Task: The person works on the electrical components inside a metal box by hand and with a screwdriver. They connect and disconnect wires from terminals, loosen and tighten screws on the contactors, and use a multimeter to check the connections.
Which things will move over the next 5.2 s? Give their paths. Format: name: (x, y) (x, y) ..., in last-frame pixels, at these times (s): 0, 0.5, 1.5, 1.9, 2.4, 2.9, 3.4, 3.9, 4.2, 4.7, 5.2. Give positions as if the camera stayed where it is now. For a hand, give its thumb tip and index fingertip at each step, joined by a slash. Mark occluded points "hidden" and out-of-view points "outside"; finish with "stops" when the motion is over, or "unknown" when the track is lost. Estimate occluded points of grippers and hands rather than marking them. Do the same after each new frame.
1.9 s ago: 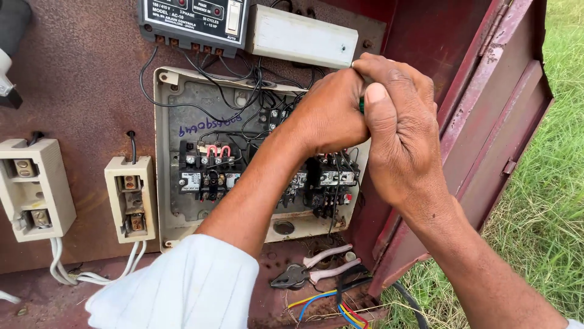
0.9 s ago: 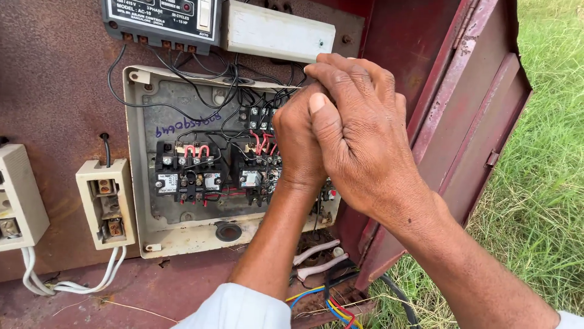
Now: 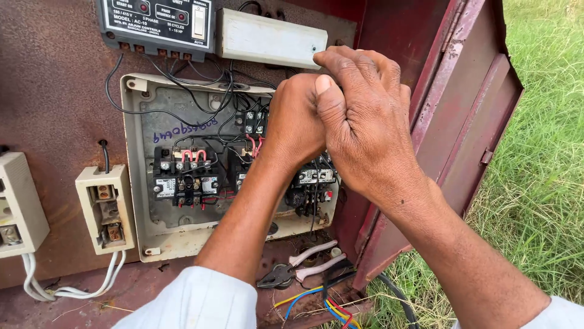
green-handled screwdriver with yellow shaft: hidden hidden hidden hidden (328, 128) (335, 142) (337, 144) (342, 128) (336, 141) hidden hidden
left hand: (355, 97)/(338, 101) (341, 97)/(325, 104) (331, 111)/(314, 112) (315, 97)/(312, 91) (319, 119)/(311, 117) (327, 140)/(321, 130) (335, 144)/(326, 133) (333, 126)/(323, 125) (331, 121)/(318, 130) (328, 130)/(321, 117) (342, 133)/(333, 129)
right hand: (323, 84)/(321, 57) (314, 88)/(315, 56) (358, 34)/(328, 57) (305, 46)/(318, 95) (323, 89)/(321, 128) (356, 113)/(335, 137) (359, 128)/(343, 144) (324, 137)/(324, 142) (316, 147)/(333, 163) (330, 95)/(317, 135) (363, 85)/(342, 98)

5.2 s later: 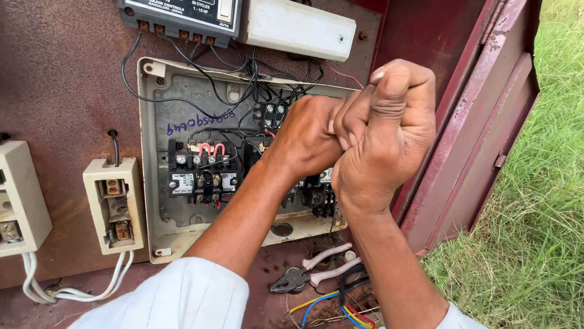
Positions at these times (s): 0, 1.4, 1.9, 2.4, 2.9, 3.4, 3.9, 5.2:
left hand: (359, 131)/(349, 126) (240, 160)/(247, 131) (244, 164)/(253, 125) (244, 163)/(249, 115) (246, 165)/(243, 122) (240, 168)/(245, 116) (243, 170)/(247, 121) (240, 174)/(254, 119)
right hand: (396, 80)/(370, 93) (274, 121)/(276, 108) (284, 111)/(283, 85) (287, 83)/(291, 97) (282, 93)/(280, 96) (263, 110)/(264, 107) (264, 105)/(266, 99) (288, 89)/(289, 89)

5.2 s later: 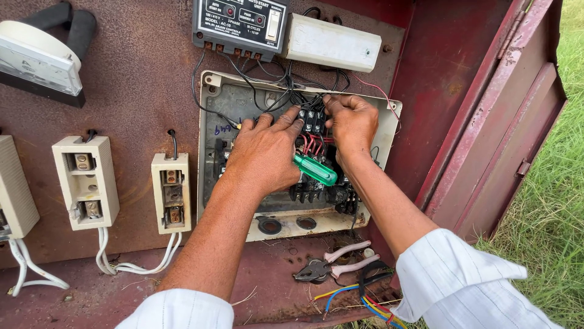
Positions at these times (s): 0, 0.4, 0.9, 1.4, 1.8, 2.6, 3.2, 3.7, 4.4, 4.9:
right hand: (326, 98)/(326, 99) (322, 114)/(327, 105) (324, 125)/(328, 98) (320, 108)/(320, 103) (321, 107)/(329, 102) (314, 103)/(323, 107) (320, 115)/(319, 102) (312, 99)/(315, 106) (318, 97)/(322, 109) (348, 114)/(336, 112)

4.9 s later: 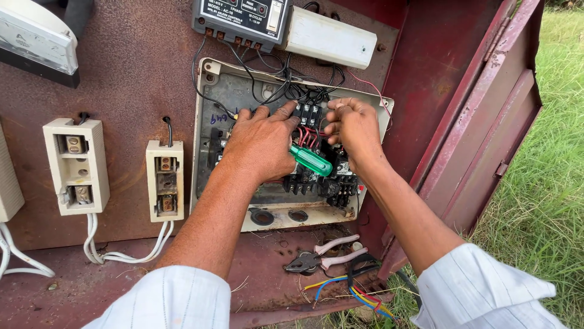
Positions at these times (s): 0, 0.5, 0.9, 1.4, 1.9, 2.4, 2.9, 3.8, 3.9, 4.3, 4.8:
green-handled screwdriver with yellow shaft: (280, 143) (283, 156) (283, 168) (286, 173) (329, 223) (347, 256) (400, 228) (374, 164) (373, 167) (379, 174) (355, 191)
long thin black wire: hidden hidden hidden (353, 167) (353, 167) (353, 167) (353, 167) (354, 155) (353, 157) (331, 164) (329, 176)
left hand: (276, 164)/(291, 124) (284, 166)/(289, 142) (283, 177)/(296, 140) (289, 184)/(300, 143) (338, 231)/(338, 219) (359, 262)/(357, 245) (363, 213)/(343, 181) (346, 191)/(355, 161) (338, 193)/(344, 167) (320, 202)/(321, 185) (326, 222)/(338, 218)
right hand: (341, 109)/(330, 107) (315, 150)/(320, 122) (318, 138)/(334, 104) (373, 133)/(364, 113) (359, 219)/(342, 201) (369, 275)/(364, 256) (402, 249)/(396, 237) (361, 175)/(373, 172) (356, 180)/(372, 174) (358, 180)/(357, 170) (335, 196)/(335, 194)

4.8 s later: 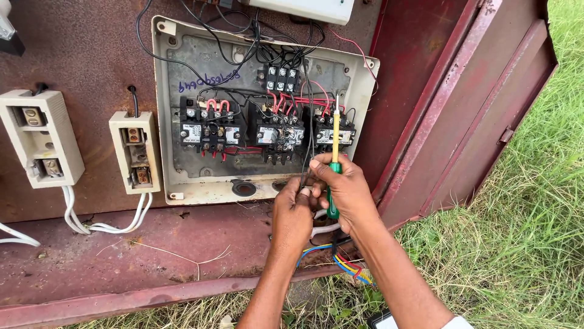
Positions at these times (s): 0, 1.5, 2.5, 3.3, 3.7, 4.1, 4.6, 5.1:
green-handled screwdriver with yellow shaft: (335, 157) (315, 228) (301, 220) (293, 221) stops
long thin black wire: (309, 142) (299, 148) (296, 151) (300, 145) stops
thin red wire loop: (317, 83) (317, 83) (317, 83) (334, 70) (335, 73) (339, 79) stops
left hand: (306, 190)/(318, 186) (287, 211)/(293, 203) (286, 207)/(289, 206) (278, 204)/(289, 216) stops
right hand: (313, 162)/(315, 161) (306, 227)/(311, 214) (294, 225)/(301, 226) (337, 71)/(333, 78) (331, 71)/(327, 81) (339, 75)/(334, 85) (344, 76)/(336, 85) (346, 76)/(337, 84)

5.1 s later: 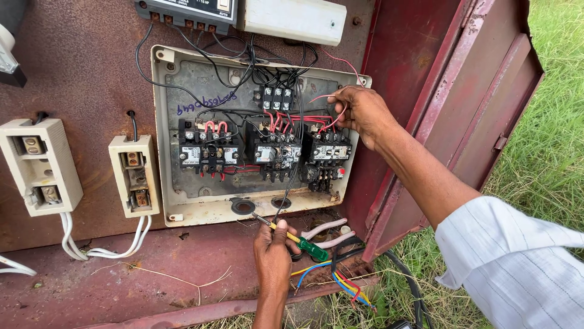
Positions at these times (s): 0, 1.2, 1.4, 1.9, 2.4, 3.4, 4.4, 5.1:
green-handled screwdriver with yellow shaft: (294, 239) (296, 240) (296, 239) (293, 241) (306, 173) (297, 131) (298, 136) (297, 140)
long thin black wire: (298, 161) (299, 160) (299, 160) (306, 158) (308, 136) stops
thin red wire loop: (337, 96) (338, 96) (338, 95) (337, 98) (337, 98) (339, 96) (330, 88) (320, 88)
left hand: (282, 221)/(289, 230) (284, 221)/(291, 229) (285, 221)/(292, 229) (286, 215)/(290, 211) (314, 160)/(307, 154) (284, 93)/(286, 93) (297, 98)/(297, 89) (295, 97)/(296, 102)
right hand: (340, 93)/(332, 102) (346, 94)/(333, 102) (345, 92)/(331, 100) (344, 96)/(328, 104) (342, 95)/(328, 103) (342, 95)/(332, 103) (334, 88)/(325, 98) (318, 98)/(312, 91)

